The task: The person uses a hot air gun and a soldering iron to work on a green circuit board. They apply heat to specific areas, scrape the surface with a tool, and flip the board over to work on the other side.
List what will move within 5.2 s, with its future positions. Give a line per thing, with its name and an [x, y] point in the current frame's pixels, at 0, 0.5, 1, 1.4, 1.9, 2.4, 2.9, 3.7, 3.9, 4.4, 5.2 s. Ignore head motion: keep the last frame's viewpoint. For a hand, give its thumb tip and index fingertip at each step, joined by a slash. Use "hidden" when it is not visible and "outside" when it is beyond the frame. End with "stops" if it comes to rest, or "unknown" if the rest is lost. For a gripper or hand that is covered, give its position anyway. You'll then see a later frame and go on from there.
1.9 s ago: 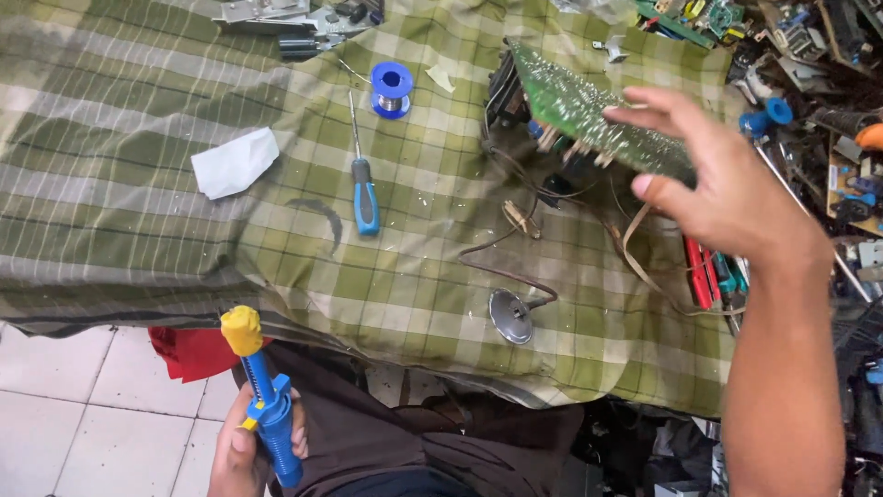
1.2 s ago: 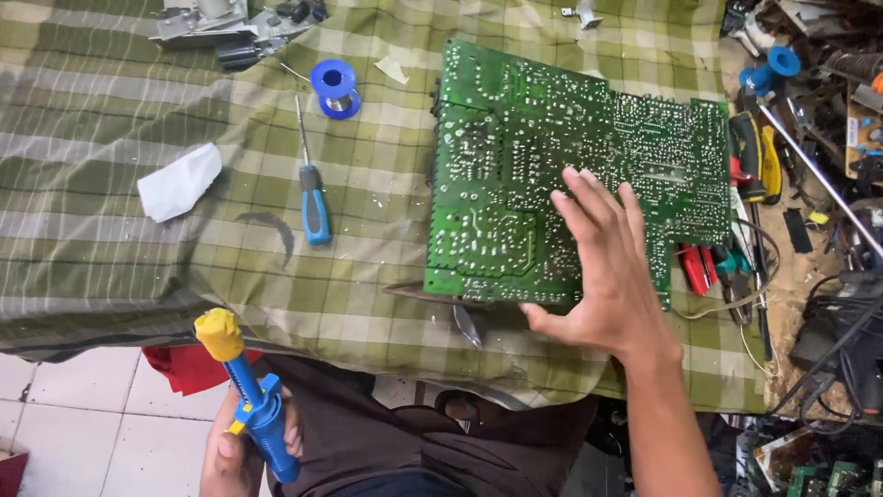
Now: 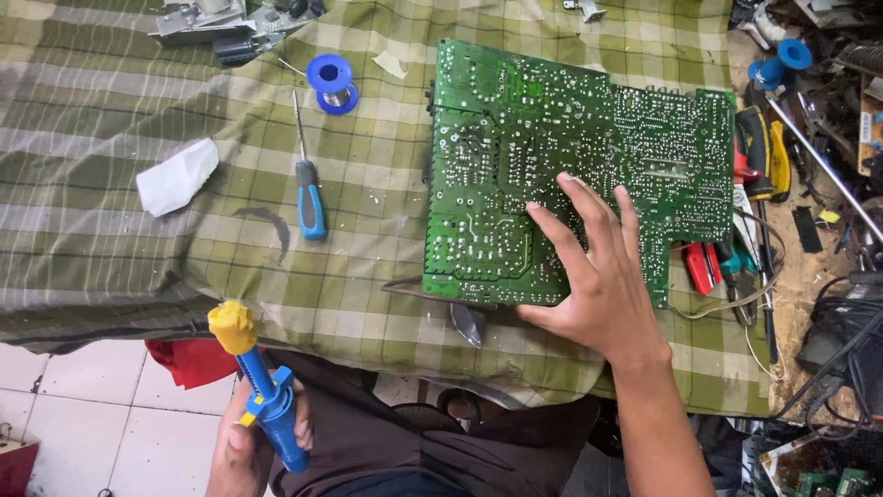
green circuit board: [570, 175] [579, 167] [564, 59] [582, 26] [600, 20] outside outside [591, 114] [582, 152] [568, 178] [579, 159]
blue and yellow desoldering pump: [268, 395] [244, 411] [227, 403] [217, 402] [231, 393] [392, 112] [493, 18] [475, 193] [494, 255] [502, 297] [437, 259]
left hand: [236, 423]/[298, 388] [205, 445]/[280, 401] [180, 442]/[268, 388] [170, 435]/[257, 389] [187, 418]/[265, 380] [484, 146]/[441, 142] outside [516, 174]/[499, 152] [500, 174]/[484, 154] [513, 167]/[503, 154] [484, 259]/[476, 233]
right hand: [509, 314]/[531, 207] [511, 303]/[556, 187] [543, 87]/outside [552, 15]/outside outside outside outside [601, 221]/[569, 151] [580, 288]/[548, 204] [555, 223]/[542, 143] [587, 291]/[595, 156]

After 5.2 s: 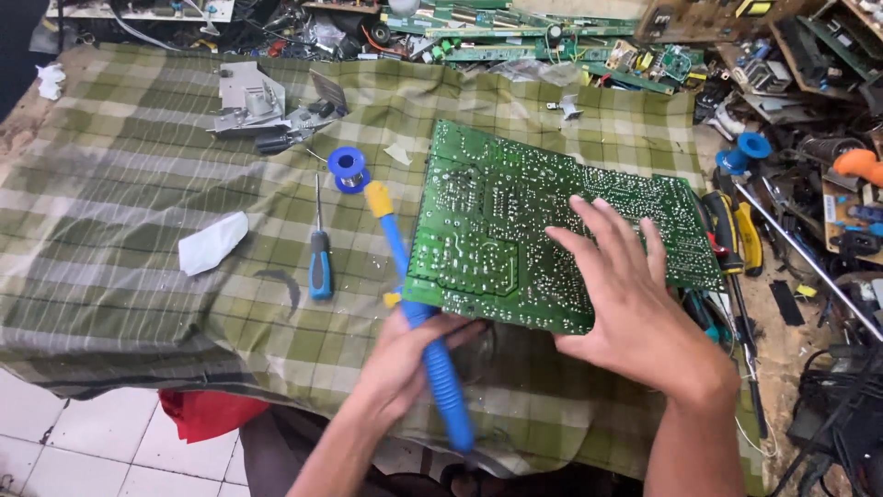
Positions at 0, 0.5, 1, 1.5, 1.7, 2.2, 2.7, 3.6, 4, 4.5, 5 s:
green circuit board: [556, 231] [545, 250] stops
blue and yellow desoldering pump: [421, 315] [250, 339] [349, 117] [377, 110] [375, 113] [368, 119] [366, 119] [373, 124] [370, 125] [364, 127] [372, 135]
orange-handled soldering iron: [855, 163] [855, 163] [867, 162] [813, 308] [595, 361] [565, 371] [580, 365] [564, 369] [555, 368] stops
left hand: [461, 316]/[457, 293] [211, 359]/[292, 332] [338, 120]/[403, 120] [346, 120]/[417, 124] [348, 126]/[414, 132] [336, 117]/[401, 130] [335, 118]/[402, 128] [343, 122]/[406, 131] [340, 124]/[404, 133] [335, 131]/[402, 134] [353, 143]/[406, 140]
right hand: [556, 349]/[550, 230] [658, 254]/[694, 164] outside [814, 335]/[799, 306] [606, 398]/[625, 403] [579, 402]/[590, 411] [604, 393]/[612, 404] [577, 395]/[590, 414] [564, 397]/[579, 413] [558, 395]/[570, 407] [560, 393]/[569, 405]

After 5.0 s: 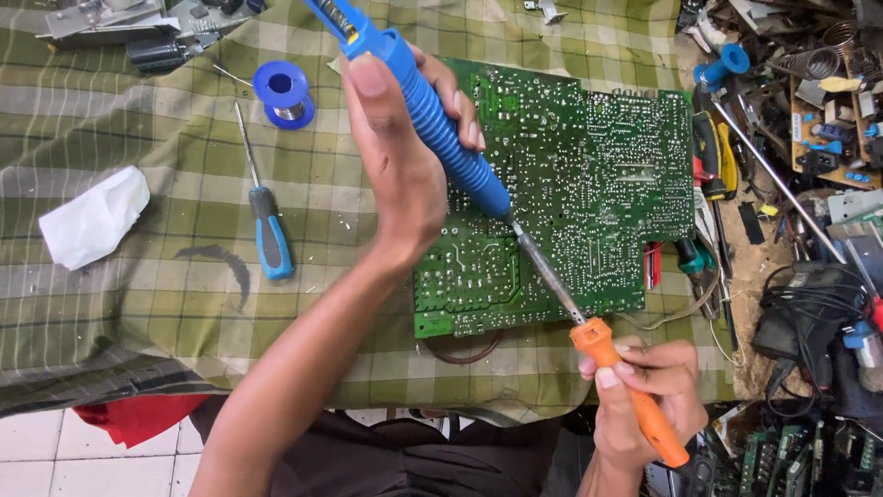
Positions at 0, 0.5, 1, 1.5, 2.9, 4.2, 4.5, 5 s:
blue and yellow desoldering pump: [379, 58] [372, 49] [476, 365] outside [496, 363] [369, 37] stops
orange-handled soldering iron: [595, 341] [629, 347] [837, 389] [669, 444] [814, 403] [611, 326] stops
left hand: [363, 76]/[421, 65] [383, 82]/[418, 51] [405, 346]/[415, 362] [436, 476]/[442, 496] [538, 445]/[477, 393] [330, 51]/[429, 74] stops
right hand: [608, 370]/[616, 380] [645, 377]/[658, 381] outside/[861, 410] outside [820, 461]/[829, 427] [637, 348]/[641, 345] [635, 349]/[641, 352] [629, 356]/[635, 353]

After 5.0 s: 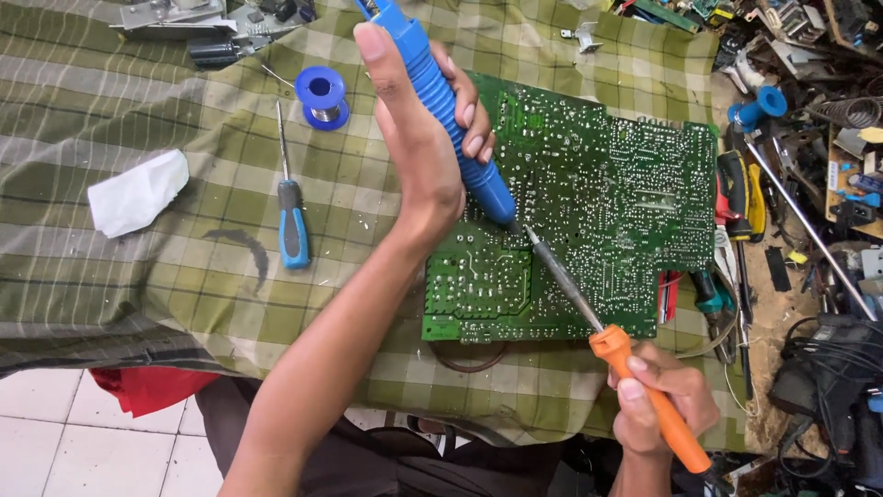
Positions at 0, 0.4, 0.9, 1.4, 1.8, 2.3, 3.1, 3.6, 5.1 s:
blue and yellow desoldering pump: [404, 41] [408, 43] [421, 49] [450, 47] [418, 21] [420, 427] outside outside [396, 32]
orange-handled soldering iron: [614, 347] [618, 343] [611, 340] [611, 340] [655, 339] [764, 395] outside outside [616, 352]
left hand: [364, 49]/[453, 79] [371, 60]/[454, 82] [382, 73]/[474, 84] [427, 65]/[493, 96] [380, 49]/[465, 55] [380, 427]/[385, 422] outside outside [359, 53]/[447, 77]
right hand: [630, 379]/[637, 377] [640, 372]/[646, 373] [631, 369]/[636, 370] [629, 371]/[633, 369] [666, 381]/[676, 360] [766, 473]/[757, 426] outside outside [637, 381]/[651, 377]

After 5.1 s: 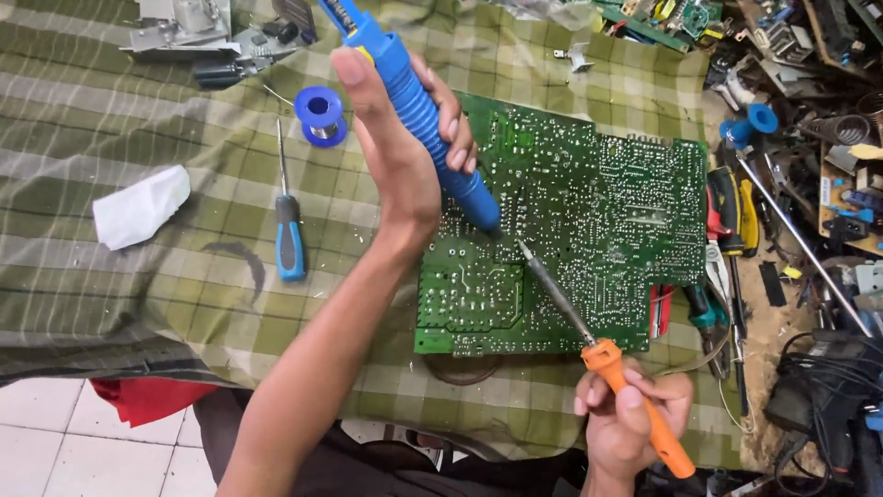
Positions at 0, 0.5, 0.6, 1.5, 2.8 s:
blue and yellow desoldering pump: [381, 58] [378, 65] [378, 67] [384, 93] [375, 49]
orange-handled soldering iron: [604, 362] [613, 346] [613, 346] [607, 355] outside
left hand: [345, 78]/[431, 98] [345, 86]/[435, 102] [343, 87]/[434, 106] [355, 121]/[439, 125] [401, 71]/[368, 72]
right hand: [624, 390]/[638, 387] [638, 368]/[647, 376] [638, 367]/[646, 376] [623, 377]/[638, 382] outside

